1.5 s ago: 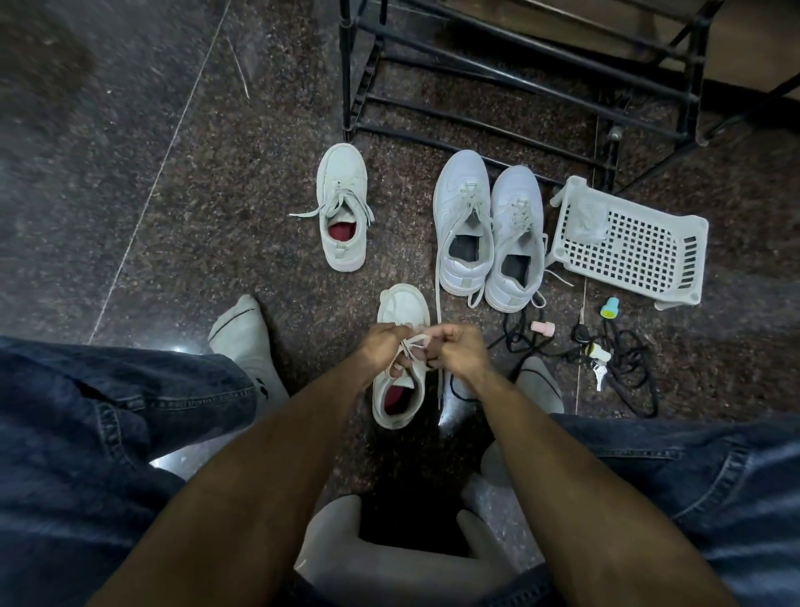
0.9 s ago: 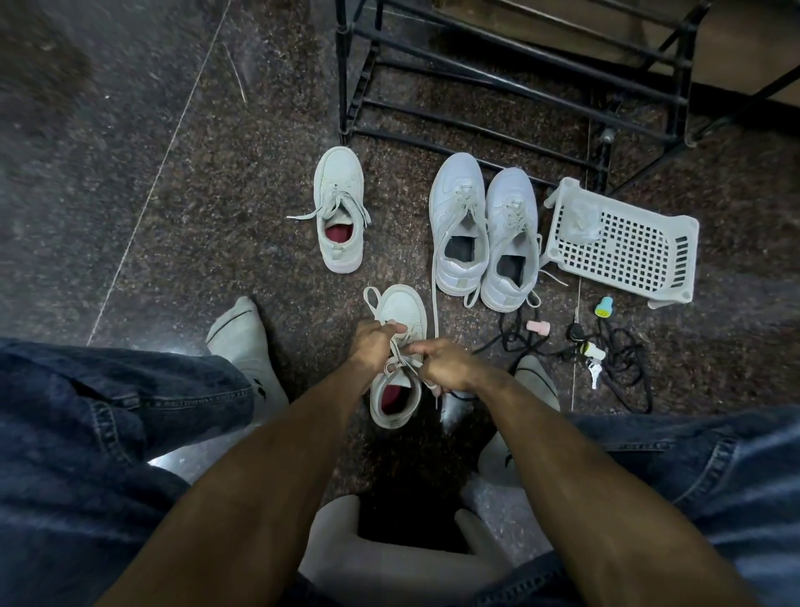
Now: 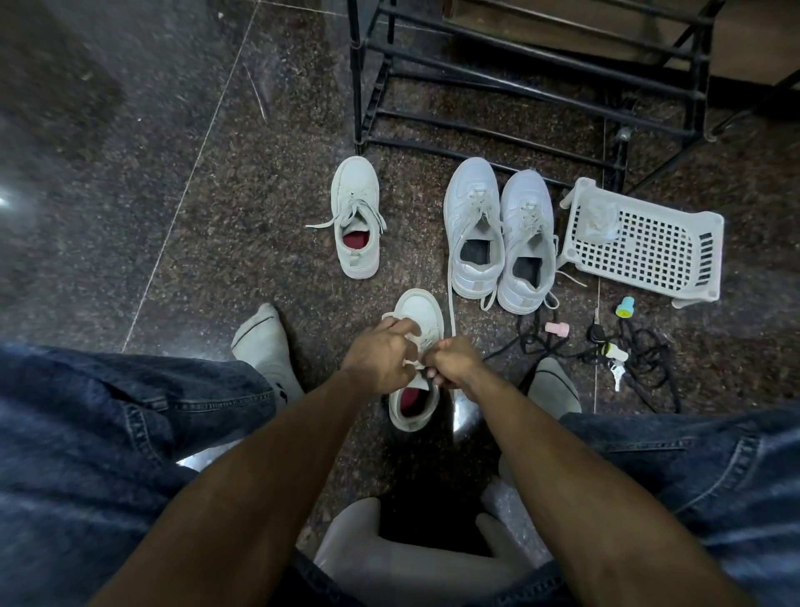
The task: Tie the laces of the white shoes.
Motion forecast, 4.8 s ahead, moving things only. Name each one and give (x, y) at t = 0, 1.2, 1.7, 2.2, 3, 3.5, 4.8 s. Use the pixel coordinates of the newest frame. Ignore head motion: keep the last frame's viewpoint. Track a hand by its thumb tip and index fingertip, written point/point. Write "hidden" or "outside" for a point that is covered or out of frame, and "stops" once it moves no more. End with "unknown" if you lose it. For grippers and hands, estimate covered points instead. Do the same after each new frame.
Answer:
off-white sneaker with red insole: (416, 359) (414, 359) (414, 362) (412, 357) (405, 306) (395, 207) (410, 243)
white sneaker with dark insole: (474, 228) (474, 228) (474, 228) (474, 228) (474, 228) (474, 228) (426, 363)
left hand: (412, 368)/(414, 361) (412, 362)/(416, 359) (414, 355)/(413, 366) (395, 361)/(388, 371) (388, 286)/(383, 279) (366, 270)/(367, 240) (421, 382)/(413, 371)
right hand: (428, 363)/(425, 363) (428, 366)/(425, 362) (431, 367)/(422, 360) (473, 370)/(465, 364) (431, 316)/(434, 318) (427, 238)/(420, 224) (438, 389)/(445, 372)

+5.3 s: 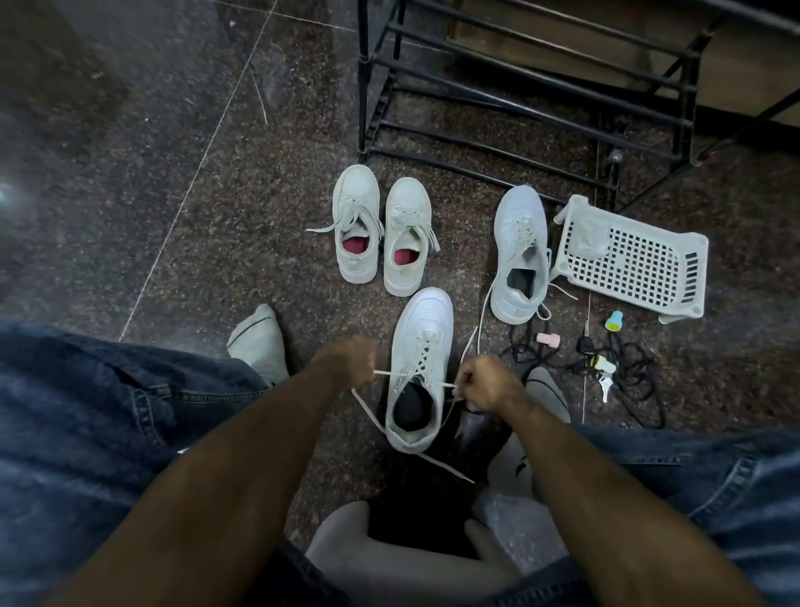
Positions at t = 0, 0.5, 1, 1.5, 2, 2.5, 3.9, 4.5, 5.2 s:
left hand: (366, 371)/(369, 371) (398, 354)/(397, 359) (473, 289)/(467, 331) (543, 259)/(512, 302) (552, 174)/(533, 239) (437, 256)/(437, 270) (396, 373)/(399, 368) (376, 341)/(370, 341) (410, 332)/(410, 321)
right hand: (464, 391)/(457, 395) (477, 376)/(472, 380) (469, 274)/(467, 282) (456, 331)/(469, 334) (496, 270)/(479, 255) (480, 245)/(478, 249) (443, 368)/(434, 363) (466, 364)/(460, 366) (454, 319)/(452, 328)

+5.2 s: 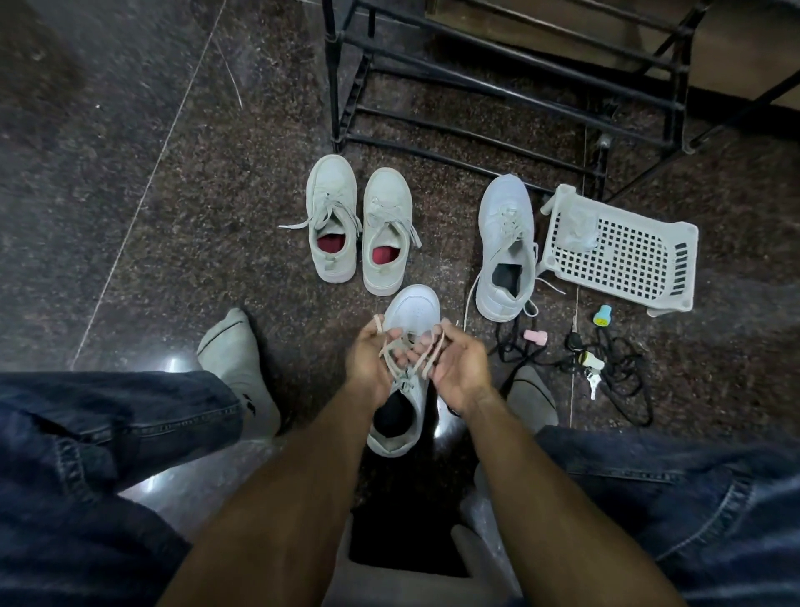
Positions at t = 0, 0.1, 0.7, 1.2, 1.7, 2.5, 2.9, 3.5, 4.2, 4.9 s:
left hand: (390, 337)/(391, 323) (386, 351)/(375, 330) (442, 371)/(441, 377) (407, 357)/(417, 368) (416, 360)/(415, 362) (392, 386)/(396, 380) (399, 375)/(399, 373) (395, 383)/(400, 377) (375, 372)/(366, 384) (382, 402)/(385, 393)
right hand: (435, 324)/(433, 334) (448, 323)/(447, 331) (454, 308)/(447, 304) (421, 372)/(419, 364) (428, 397)/(398, 380) (405, 383)/(402, 377) (401, 383)/(398, 383) (407, 380)/(401, 378) (451, 373)/(443, 373) (419, 407)/(418, 392)

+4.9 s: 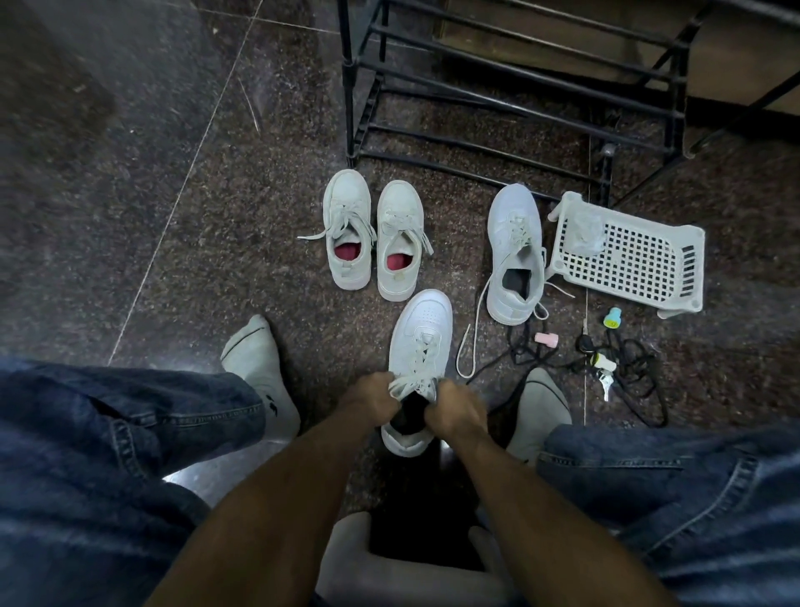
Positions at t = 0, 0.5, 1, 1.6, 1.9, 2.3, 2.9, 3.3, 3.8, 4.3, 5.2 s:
white sneaker with dark insole: (418, 372) (468, 297) (451, 234) (450, 243) stops
white sneaker with dark insole: (515, 254) (515, 254) (515, 254) (498, 291) (449, 361) (431, 386) (435, 389) (427, 394) (410, 389) stops
left hand: (398, 402)/(401, 395) (417, 292)/(417, 266) (400, 296)/(408, 262) (399, 327)/(401, 308) (417, 362)/(414, 360) (410, 405)/(414, 400) (421, 405)/(415, 404) (407, 394)/(397, 395) (409, 393)/(394, 403) (396, 388)/(382, 393) (391, 338)/(384, 349)
right hand: (434, 407)/(432, 393) (496, 308)/(501, 312) (475, 261)/(472, 256) (473, 336)/(478, 331) (415, 420)/(421, 410) (411, 432)/(421, 422) (450, 419)/(456, 410) (454, 421)/(460, 414) (435, 416)/(452, 411) (429, 389)/(446, 385) (463, 386)/(463, 394)

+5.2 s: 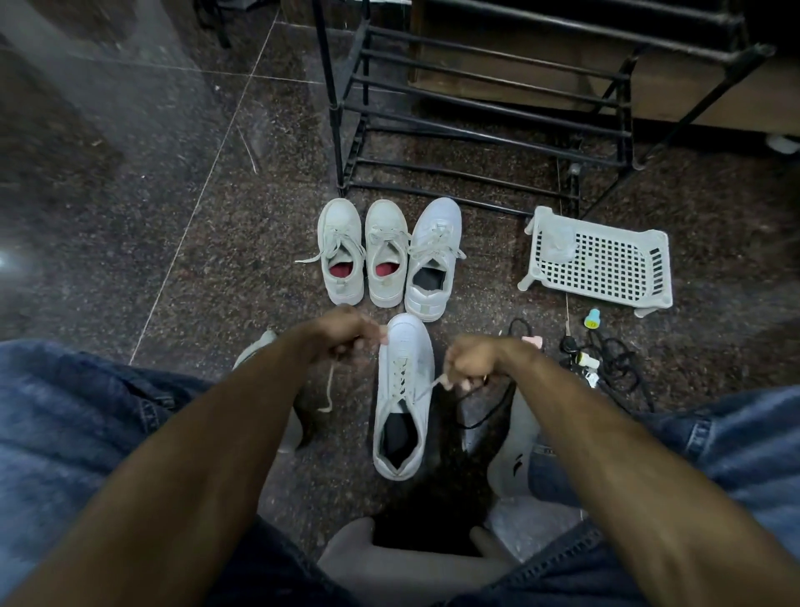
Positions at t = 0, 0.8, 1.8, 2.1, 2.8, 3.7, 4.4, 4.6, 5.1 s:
left hand: (382, 340)/(376, 352) (464, 331)/(449, 350) (401, 306)/(400, 315) (431, 341)/(445, 324) (325, 343)/(320, 333) (377, 363)/(380, 372) (390, 372)/(385, 356) (381, 371)/(390, 357) (414, 375)/(421, 388)
right hand: (451, 383)/(452, 390) (432, 371)/(434, 382) (429, 305)/(423, 319) (434, 318)/(432, 333) (512, 348)/(516, 339) (438, 387)/(435, 391) (424, 347)/(425, 352) (447, 356)/(448, 364) (422, 347)/(411, 334)

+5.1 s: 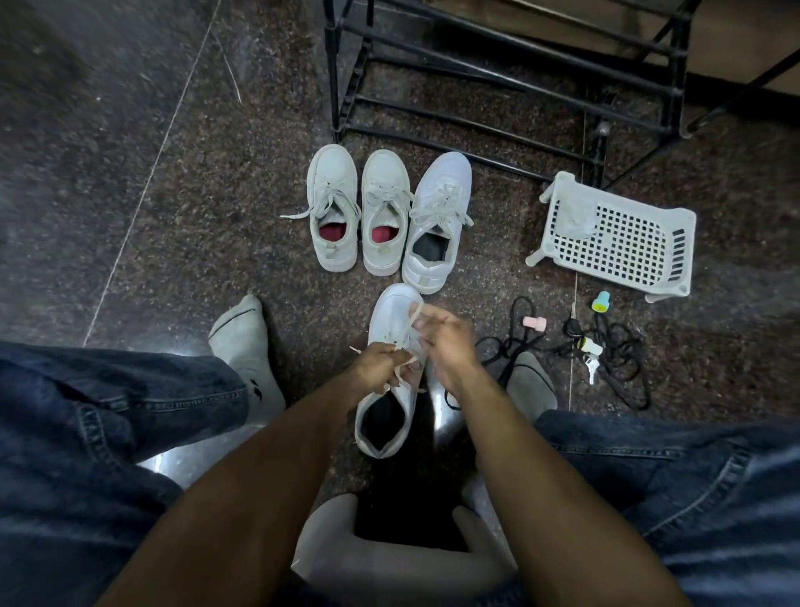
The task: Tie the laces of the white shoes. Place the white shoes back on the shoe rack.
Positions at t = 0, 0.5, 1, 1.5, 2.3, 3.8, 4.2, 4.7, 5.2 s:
white sneaker with dark insole: (436, 223) (436, 223) (436, 223) (436, 223) (436, 223) (436, 223) (436, 223) (436, 223) (432, 246)
white sneaker with dark insole: (391, 370) (391, 371) (390, 371) (391, 372) (390, 371) (390, 371) (397, 376) (519, 321) (547, 264)
left hand: (408, 356)/(414, 371) (400, 359)/(400, 362) (398, 341)/(404, 350) (384, 386)/(383, 383) (385, 373)/(384, 368) (376, 369)/(382, 364) (364, 352)/(364, 359) (416, 291)/(420, 276) (430, 291)/(426, 269)
right hand: (419, 328)/(407, 313) (427, 383)/(418, 379) (388, 379)/(394, 393) (394, 376)/(391, 378) (396, 383)/(390, 386) (362, 459)/(379, 430) (388, 438)/(385, 416) (530, 310)/(539, 299) (538, 276)/(554, 264)

